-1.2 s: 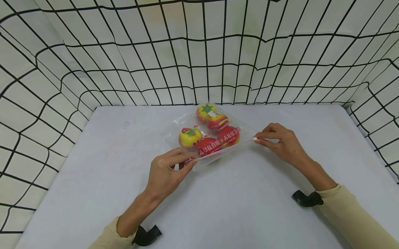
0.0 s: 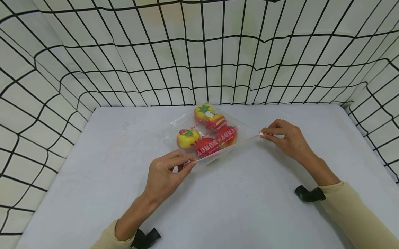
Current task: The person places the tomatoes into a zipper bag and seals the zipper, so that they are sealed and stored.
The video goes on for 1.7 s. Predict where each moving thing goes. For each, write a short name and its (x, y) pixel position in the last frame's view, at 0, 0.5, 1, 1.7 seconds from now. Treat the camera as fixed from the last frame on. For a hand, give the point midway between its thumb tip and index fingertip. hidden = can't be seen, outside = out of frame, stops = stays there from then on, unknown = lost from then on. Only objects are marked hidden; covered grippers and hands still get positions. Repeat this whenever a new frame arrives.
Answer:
clear zipper bag of tomatoes: (210, 134) (211, 135) (212, 137) (217, 140)
left hand: (188, 162) (195, 166) (212, 170) (210, 156)
right hand: (255, 136) (253, 130) (247, 126) (249, 126)

